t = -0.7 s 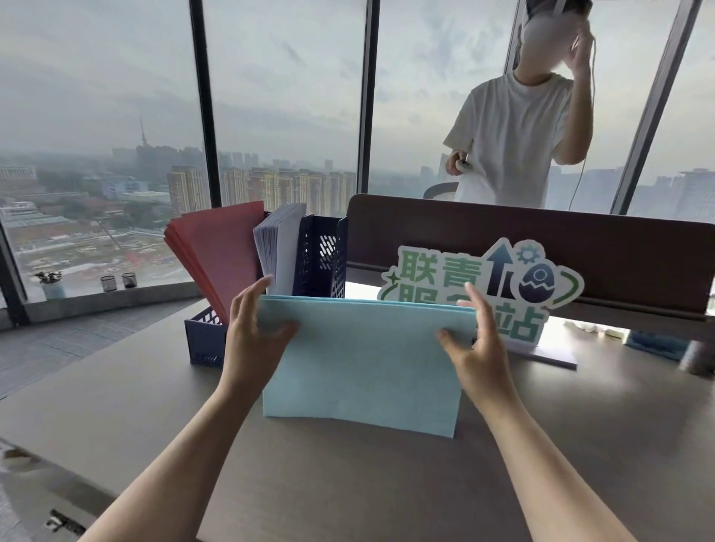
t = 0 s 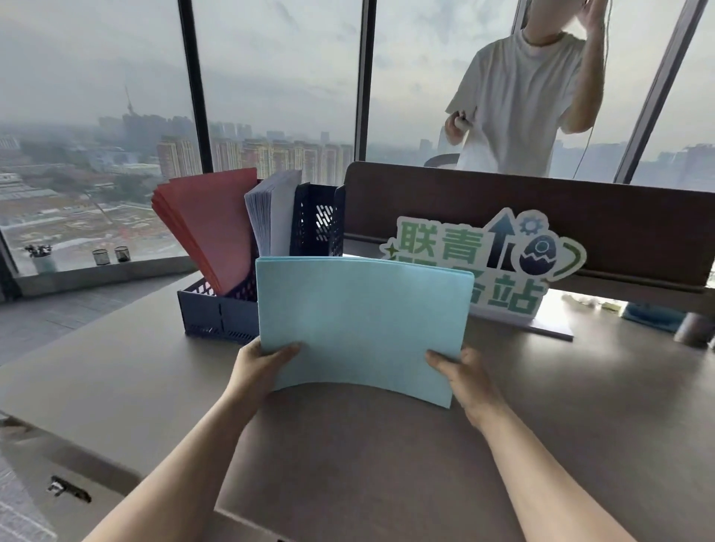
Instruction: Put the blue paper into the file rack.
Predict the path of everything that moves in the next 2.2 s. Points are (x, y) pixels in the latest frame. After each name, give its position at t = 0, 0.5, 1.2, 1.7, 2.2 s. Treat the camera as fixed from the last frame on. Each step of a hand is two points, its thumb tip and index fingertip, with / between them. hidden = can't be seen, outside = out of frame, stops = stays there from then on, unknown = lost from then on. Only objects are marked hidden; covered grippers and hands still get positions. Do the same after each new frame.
stack of light blue paper: (363, 326) (380, 273) (348, 190) (321, 216) (320, 235)
left hand: (299, 350)/(296, 340) (310, 306)/(307, 308) (312, 280)/(335, 274) (306, 288)/(329, 279) (304, 291)/(329, 280)
right hand: (423, 358)/(420, 344) (454, 271)/(447, 274) (394, 141)/(397, 146) (350, 180)/(344, 190) (325, 193)/(326, 203)

